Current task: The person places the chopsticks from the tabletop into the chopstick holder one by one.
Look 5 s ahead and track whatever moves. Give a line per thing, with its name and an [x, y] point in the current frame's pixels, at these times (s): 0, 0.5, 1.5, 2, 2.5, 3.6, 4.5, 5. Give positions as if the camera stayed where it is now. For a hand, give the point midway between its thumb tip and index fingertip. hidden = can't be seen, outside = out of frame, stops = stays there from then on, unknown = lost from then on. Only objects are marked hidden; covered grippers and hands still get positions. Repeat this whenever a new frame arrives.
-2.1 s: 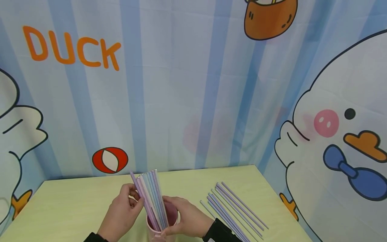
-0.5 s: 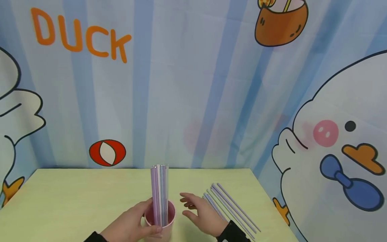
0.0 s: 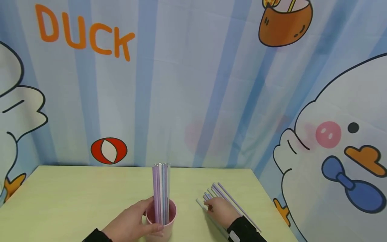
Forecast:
pale green chopstick: [213, 218] [211, 217] [208, 215] [198, 197] [189, 175] [174, 184] [171, 196] [171, 195]

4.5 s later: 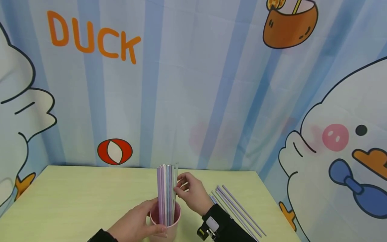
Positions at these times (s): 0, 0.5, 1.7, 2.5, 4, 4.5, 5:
light blue chopstick: hidden hidden [225, 223] [222, 224] [209, 221] [207, 216] [205, 205]
right hand: [177, 180] [178, 184] [215, 210] [213, 212] [202, 208] [199, 198] [199, 184]

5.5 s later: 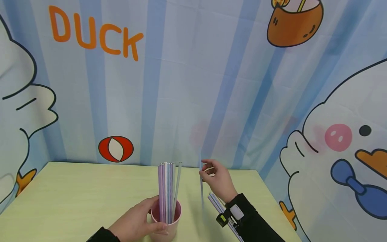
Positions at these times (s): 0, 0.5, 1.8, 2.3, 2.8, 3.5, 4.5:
light blue chopstick: [201, 179] [197, 171] [183, 180] [181, 184] [179, 190] [177, 194] [177, 195]
right hand: [200, 164] [199, 153] [186, 160] [184, 165] [182, 172] [180, 181] [195, 187]

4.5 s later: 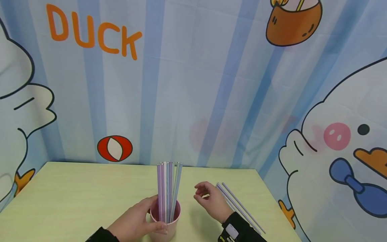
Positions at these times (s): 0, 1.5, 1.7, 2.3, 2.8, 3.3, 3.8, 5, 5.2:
purple chopstick: hidden hidden [219, 217] [213, 219] [211, 212] [205, 203] [200, 188] [193, 166] [190, 168]

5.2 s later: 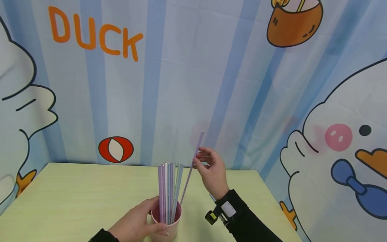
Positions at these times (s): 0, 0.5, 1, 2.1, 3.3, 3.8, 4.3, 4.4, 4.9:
purple chopstick: [191, 169] [186, 177] [182, 186] [179, 193] stops
right hand: [196, 152] [189, 159] [186, 167] [181, 179] [194, 187] [215, 198] [218, 204] stops

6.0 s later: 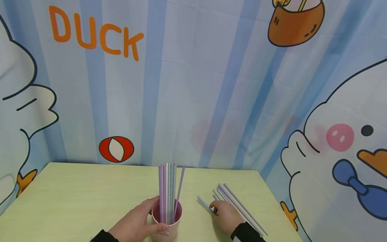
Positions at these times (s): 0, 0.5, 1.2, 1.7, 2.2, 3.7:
light blue chopstick: [218, 218] [216, 211] [206, 192] [200, 175] [196, 167] [182, 188]
right hand: [210, 204] [206, 194] [203, 174] [201, 158] [199, 152] [186, 172]

